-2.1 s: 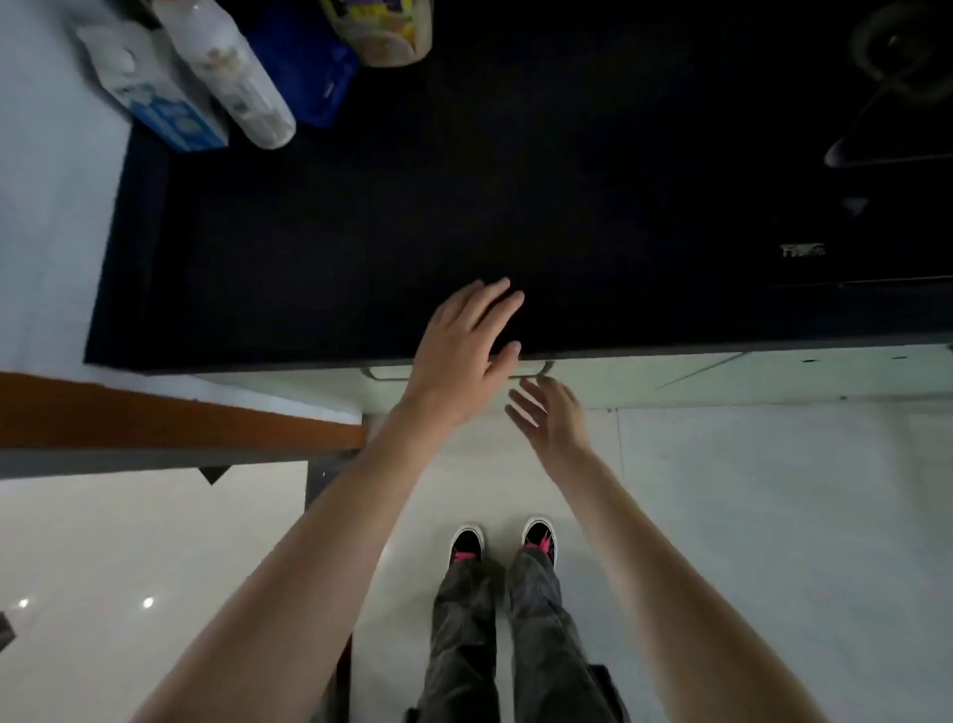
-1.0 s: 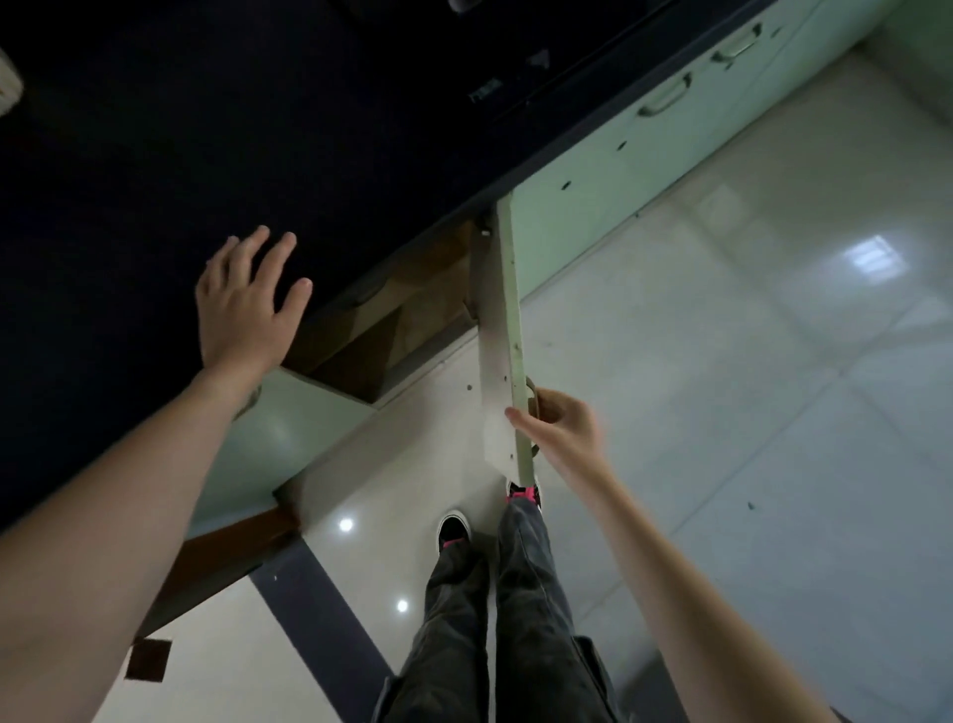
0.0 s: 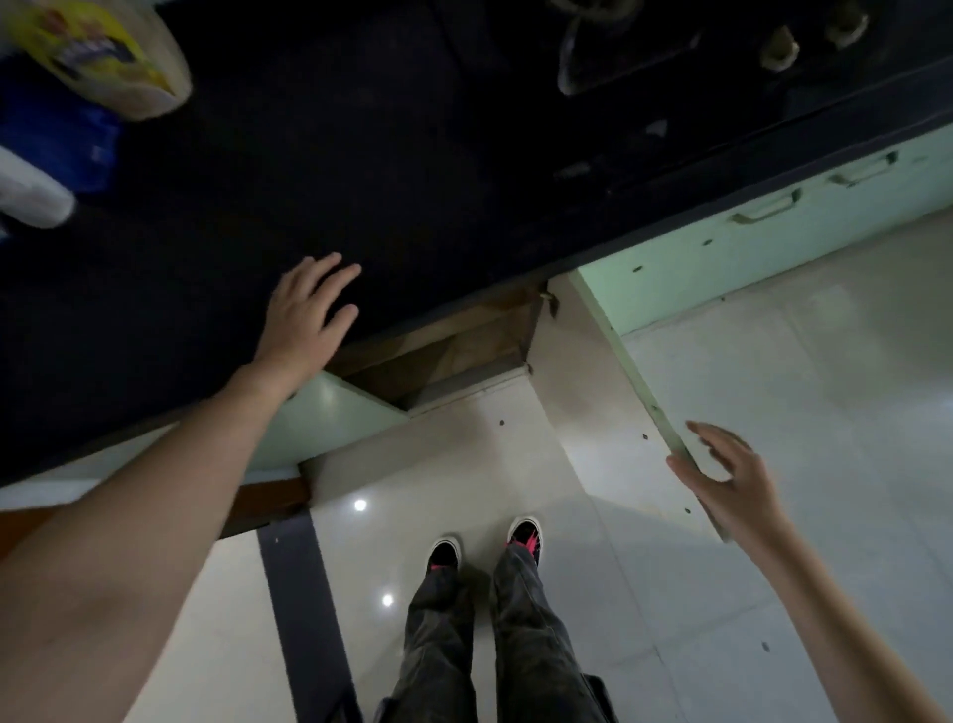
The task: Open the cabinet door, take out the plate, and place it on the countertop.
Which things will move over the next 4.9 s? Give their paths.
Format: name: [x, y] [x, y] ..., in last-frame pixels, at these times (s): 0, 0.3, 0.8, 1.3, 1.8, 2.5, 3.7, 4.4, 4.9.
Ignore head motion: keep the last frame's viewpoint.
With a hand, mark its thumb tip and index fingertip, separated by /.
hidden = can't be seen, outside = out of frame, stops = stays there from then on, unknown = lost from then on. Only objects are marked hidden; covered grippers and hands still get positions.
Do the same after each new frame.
light green cabinet door (right-hinged): [610, 410] [587, 403] stops
light green cabinet door (left-hinged): [310, 425] [310, 425] [310, 425] [228, 445] [189, 525] [148, 579] [123, 590] stops
white plate with cartoon rim: hidden hidden hidden hidden [252, 384] [252, 384] [252, 384] [287, 344] [298, 419]
left hand: [352, 301]/[354, 267] [219, 380]/[237, 365] [237, 407]/[286, 400] [241, 426]/[267, 423] [235, 566]/[226, 576] [102, 695]/[87, 705] [284, 488]/[267, 470] [260, 367]/[256, 359] [285, 441]/[264, 421]
right hand: [673, 462]/[683, 433] [448, 397]/[439, 369] [225, 384]/[194, 349] [219, 386]/[187, 352] [222, 384]/[191, 348] [219, 384]/[197, 346] [339, 419]/[328, 402] [316, 339]/[315, 319] [355, 406]/[334, 381]

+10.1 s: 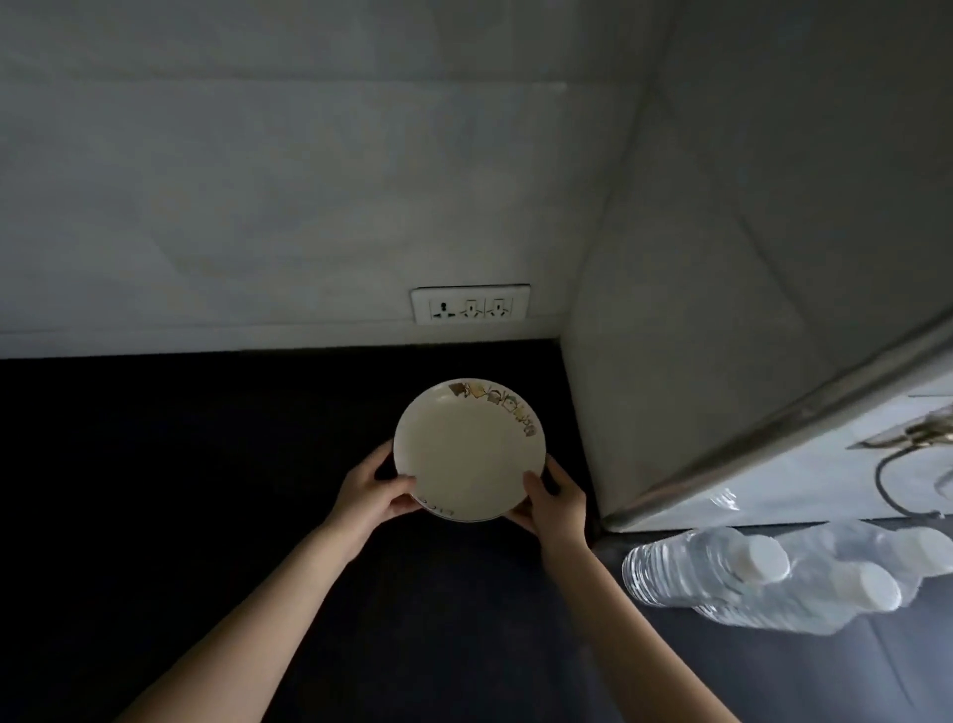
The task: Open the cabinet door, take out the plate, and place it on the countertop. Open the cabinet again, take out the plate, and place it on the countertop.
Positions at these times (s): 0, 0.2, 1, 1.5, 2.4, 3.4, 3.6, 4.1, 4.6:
white plate with cartoon rim: [469, 449] [471, 435] [476, 419] [476, 441] stops
left hand: [425, 483]/[409, 434] [431, 467]/[413, 424] [433, 452]/[419, 424] [377, 656]/[388, 642] outside unknown
right hand: [522, 476]/[535, 447] [524, 460]/[535, 434] [529, 457]/[524, 437] [547, 574]/[527, 568] outside outside unknown

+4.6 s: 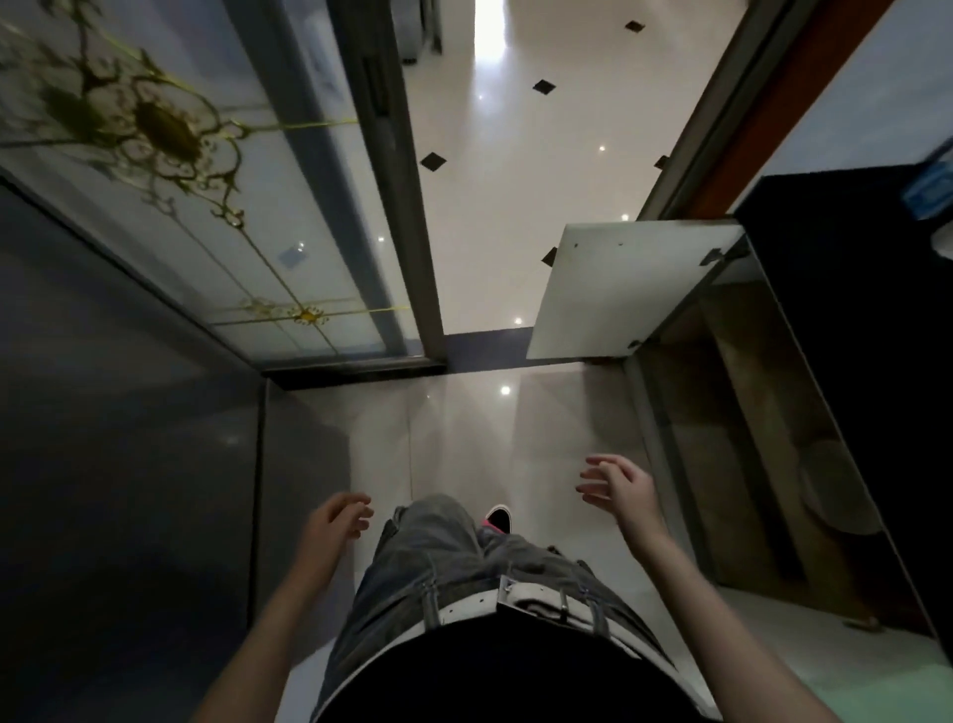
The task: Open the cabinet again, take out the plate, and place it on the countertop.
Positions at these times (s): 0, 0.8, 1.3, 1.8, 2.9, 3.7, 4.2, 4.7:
white plate with cartoon rim and 'Life' lettering: [838, 486] [838, 486] [838, 486] [838, 486] [745, 447] [762, 462] [537, 709] outside
left hand: [359, 511]/[372, 507] [566, 311]/[573, 316] [717, 404]/[721, 411] [800, 446]/[802, 451] [689, 411]/[715, 410] [732, 413]/[784, 430] [590, 621]/[608, 679] outside
right hand: [603, 468]/[586, 468] [679, 442]/[671, 425] [770, 513]/[767, 499] [841, 546]/[842, 544] [711, 509]/[737, 494] [671, 513]/[721, 534] [445, 657]/[460, 713] outside

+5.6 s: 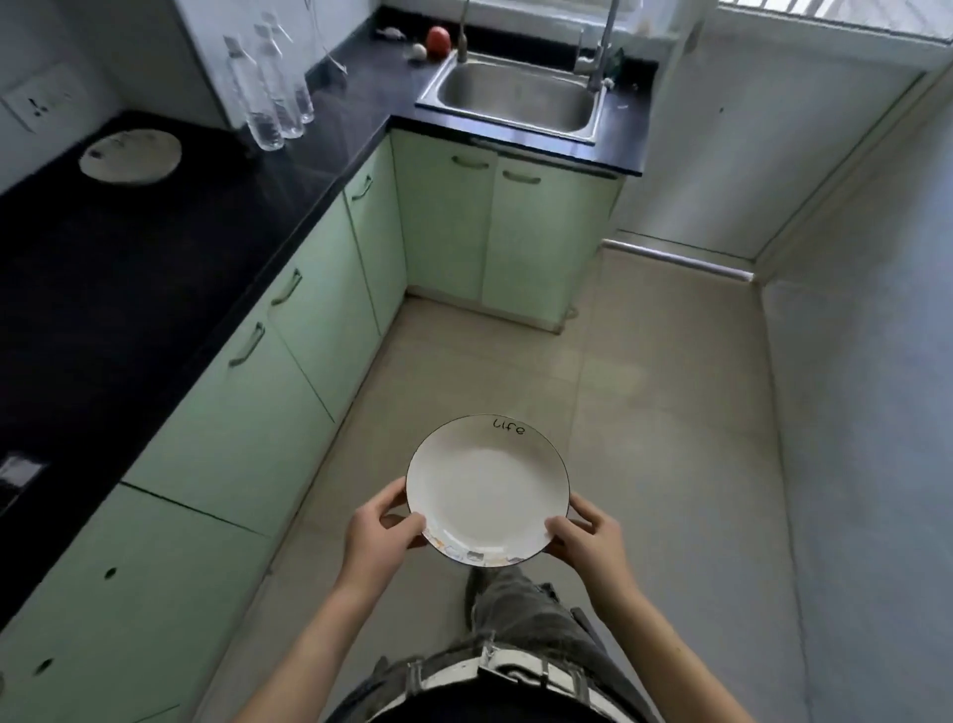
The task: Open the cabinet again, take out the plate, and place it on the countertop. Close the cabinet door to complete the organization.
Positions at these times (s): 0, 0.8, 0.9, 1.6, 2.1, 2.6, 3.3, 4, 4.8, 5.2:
white plate with cartoon rim and 'Life' lettering: [487, 490] [313, 201] [294, 179] [152, 147] [74, 208] [58, 212] [59, 213] [59, 213] hidden hidden
left hand: [418, 525]/[427, 481] [279, 235]/[264, 214] [266, 218]/[251, 190] [155, 179]/[122, 167] [70, 245]/[36, 245] [53, 247]/[19, 253] [53, 223]/[45, 229] [364, 288]/[356, 287] [600, 402]/[589, 403] [590, 615]/[577, 618]
right hand: [550, 531]/[543, 493] [367, 215]/[358, 200] [348, 192]/[334, 173] [199, 147]/[178, 141] [123, 197]/[106, 192] [112, 201]/[88, 195] [112, 161]/[110, 166] [283, 231]/[294, 240] [413, 431]/[431, 429] [354, 615]/[382, 609]

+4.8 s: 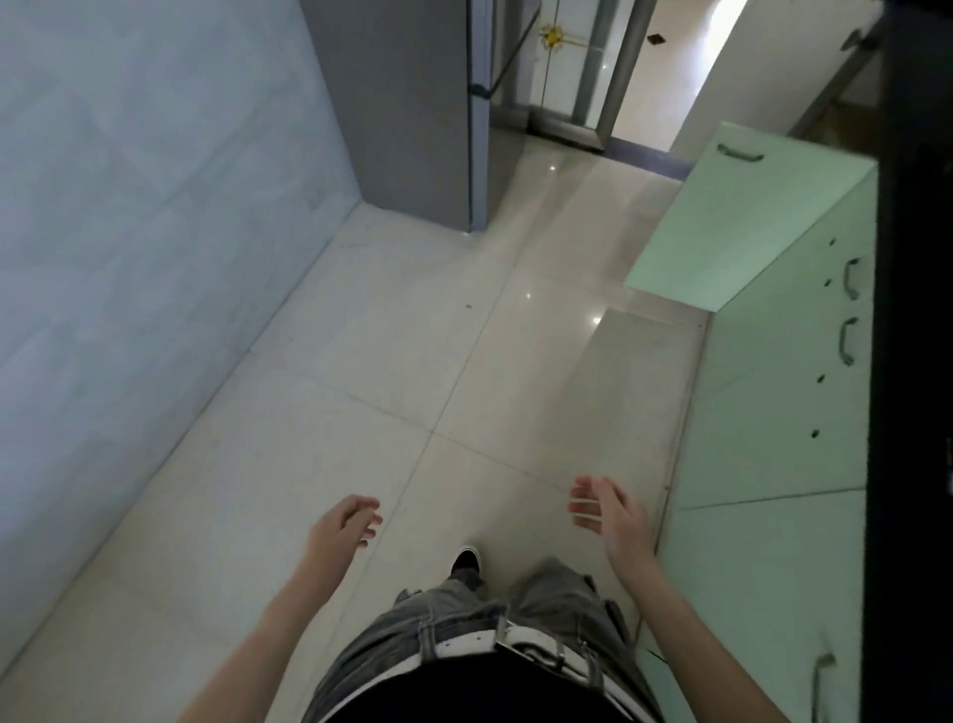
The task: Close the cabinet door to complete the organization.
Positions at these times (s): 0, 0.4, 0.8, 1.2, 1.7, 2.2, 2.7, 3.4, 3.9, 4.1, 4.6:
light green cabinet door (right-hinged): [733, 216] [733, 216] [733, 216] [733, 216] [733, 216] [733, 216] [733, 216] [728, 216] [741, 181] [778, 167] [802, 171]
left hand: [365, 515]/[380, 514] [443, 326]/[454, 325] [429, 217]/[439, 214] [457, 96]/[464, 96] [558, 40]/[567, 38] outside outside [896, 101]/[918, 110] [904, 99]/[928, 112] stops
right hand: [597, 484]/[576, 488] [622, 345]/[601, 348] [602, 179]/[587, 185] [616, 106]/[602, 114] [679, 83]/[666, 87] [737, 44]/[726, 46] [777, 61]/[779, 51] [799, 148]/[815, 163] [819, 117]/[825, 148] [850, 108]/[850, 136] [859, 104]/[859, 138]

